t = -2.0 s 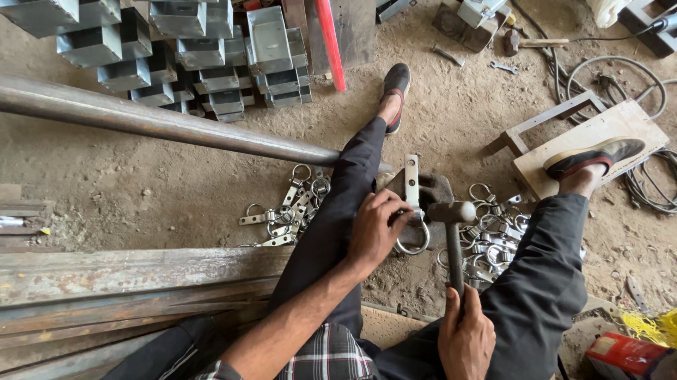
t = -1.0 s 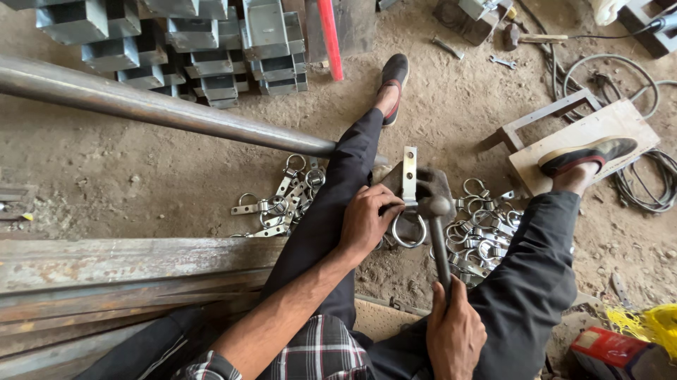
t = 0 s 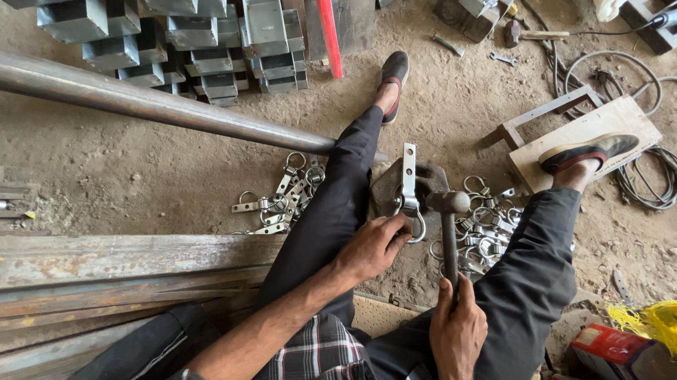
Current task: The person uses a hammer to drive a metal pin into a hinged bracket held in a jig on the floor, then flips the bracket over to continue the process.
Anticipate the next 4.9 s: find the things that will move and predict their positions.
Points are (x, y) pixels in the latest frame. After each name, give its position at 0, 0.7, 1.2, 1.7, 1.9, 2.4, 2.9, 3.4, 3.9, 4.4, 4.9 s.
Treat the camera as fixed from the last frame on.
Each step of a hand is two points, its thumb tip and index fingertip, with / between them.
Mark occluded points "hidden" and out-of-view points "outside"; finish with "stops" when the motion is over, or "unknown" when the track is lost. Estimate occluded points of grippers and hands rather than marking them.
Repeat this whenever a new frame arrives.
ball-peen hammer: (449, 224) (437, 224) (425, 226) (425, 228) (425, 226) (429, 230) (418, 236) (431, 237) (432, 242) (427, 243) (424, 242)
hinged metal bracket with ring: (409, 196) (405, 214) stops
left hand: (409, 237)/(407, 232) (403, 262)/(400, 253) (404, 264)/(399, 256) (394, 219)/(389, 217) stops
right hand: (447, 280)/(453, 278) (439, 282)/(449, 274) (431, 277)/(440, 269) (431, 279)/(440, 271) (430, 278)/(440, 269) (435, 287)/(446, 275) (429, 294)/(440, 282) (438, 293)/(450, 280) (438, 302)/(449, 290) (430, 301)/(443, 289) (428, 300)/(441, 288)

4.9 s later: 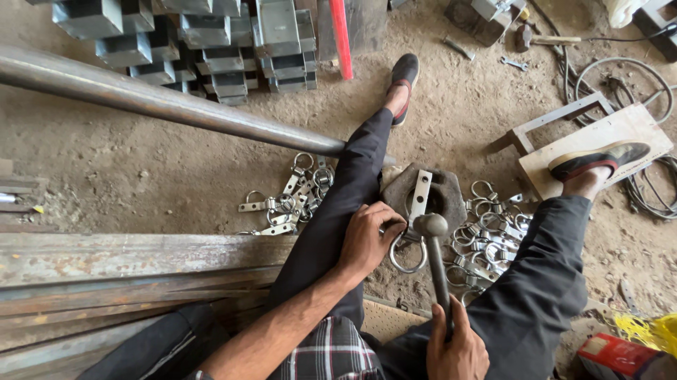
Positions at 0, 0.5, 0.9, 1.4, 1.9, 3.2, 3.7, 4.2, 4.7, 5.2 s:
ball-peen hammer: (434, 247) (443, 247) (442, 253) (435, 246) (441, 245) (457, 247) (520, 226) (485, 223) (461, 229) (460, 228)
hinged metal bracket with ring: (413, 222) (415, 221) (416, 221) (411, 226) (413, 225) (404, 211) (403, 206) (401, 205) (405, 198) (402, 195)
left hand: (404, 226)/(403, 223) (410, 229)/(404, 224) (404, 227)/(402, 223) (404, 222)/(399, 221) (406, 229)/(403, 227) (370, 214)/(380, 233) (373, 195)/(367, 183) (375, 207)/(369, 181) (391, 216)/(383, 188) (387, 205)/(383, 190)
right hand: (437, 306)/(451, 294) (444, 307)/(457, 295) (443, 311)/(456, 296) (440, 304)/(452, 292) (442, 303)/(453, 291) (453, 305)/(460, 294) (496, 287)/(502, 279) (472, 280)/(476, 275) (456, 284)/(465, 285) (453, 284)/(465, 286)

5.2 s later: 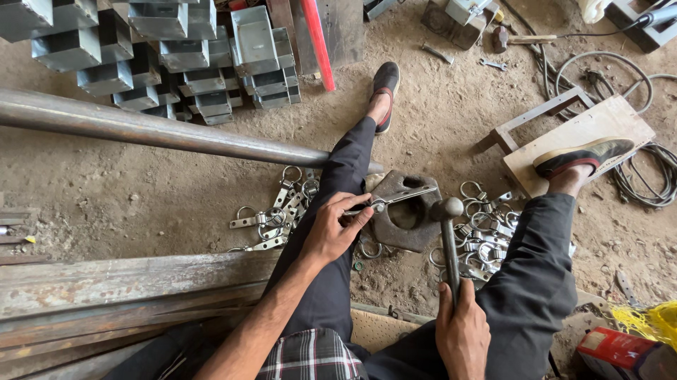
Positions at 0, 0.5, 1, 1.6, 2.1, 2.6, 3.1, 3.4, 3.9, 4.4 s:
ball-peen hammer: (447, 230) (447, 230) (447, 231) (431, 229) (409, 230) (406, 229) (456, 228) (466, 228) (484, 215) (439, 219)
hinged metal bracket with ring: (387, 202) (387, 204) (368, 214) (367, 217) (366, 218) (372, 216) (390, 208) (413, 205) stops
left hand: (372, 213)/(369, 198) (374, 220)/(369, 200) (346, 234)/(345, 194) (353, 235)/(347, 202) (355, 236)/(348, 202) (355, 232)/(347, 200) (381, 223)/(369, 195) (394, 227)/(386, 184) (415, 251)/(386, 176) (414, 257)/(389, 174)
right hand: (444, 287)/(456, 288) (444, 286)/(455, 288) (443, 287)/(451, 284) (435, 279)/(429, 290) (406, 288)/(409, 285) (408, 281)/(405, 295) (437, 276)/(422, 286) (448, 276)/(429, 284) (458, 276)/(453, 281) (427, 271)/(431, 278)

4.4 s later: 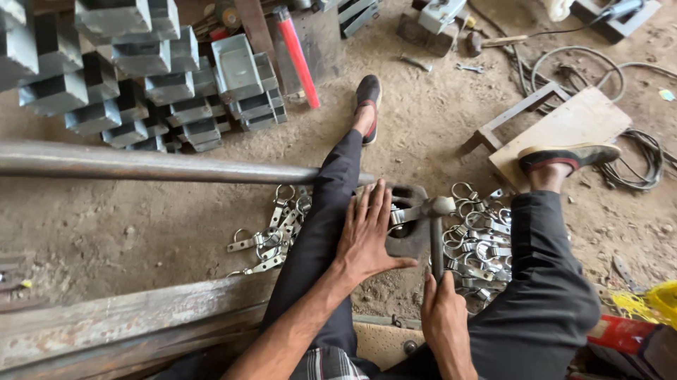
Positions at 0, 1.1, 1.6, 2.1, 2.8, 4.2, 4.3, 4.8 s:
ball-peen hammer: (437, 226) (465, 225) (458, 229) (441, 233) stops
right hand: (430, 278)/(435, 285) (453, 274)/(440, 283) (444, 279)/(451, 279) (432, 283)/(433, 296) (434, 276)/(425, 280) (435, 277)/(426, 281) (434, 277)/(427, 281) (432, 277)/(444, 266)

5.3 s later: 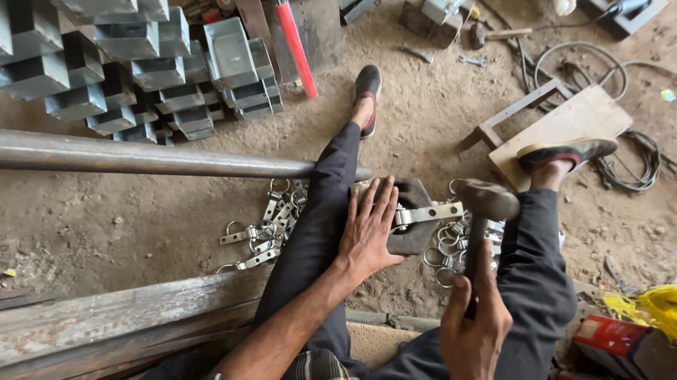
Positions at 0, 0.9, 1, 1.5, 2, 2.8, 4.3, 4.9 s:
ball-peen hammer: (480, 222) (466, 232) (471, 228) (429, 233) stops
left hand: (404, 262)/(392, 186) (401, 224)/(392, 186) (404, 225)/(390, 182) (400, 218)/(393, 183) (397, 232)/(391, 193) stops
right hand: (463, 276)/(486, 242) (452, 274)/(475, 245) (457, 276)/(483, 244) (421, 279)/(440, 239) (421, 274)/(441, 239) stops

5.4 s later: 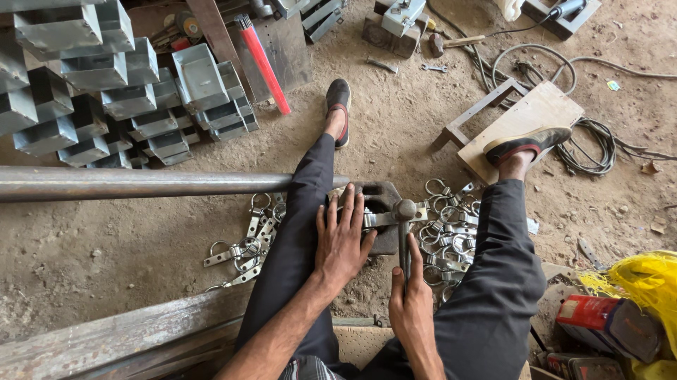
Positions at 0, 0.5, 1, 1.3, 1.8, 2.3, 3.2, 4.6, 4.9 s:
ball-peen hammer: (404, 229) (404, 229) (404, 230) (403, 230) (402, 229) (446, 227) (446, 229) (415, 229) (416, 231)
right hand: (397, 269)/(415, 235) (397, 268)/(416, 235) (397, 269)/(416, 235) (397, 269)/(415, 235) (400, 270)/(416, 235) (426, 267)/(450, 233) (428, 273)/(456, 237) (414, 264)/(403, 271) (412, 265)/(402, 276)

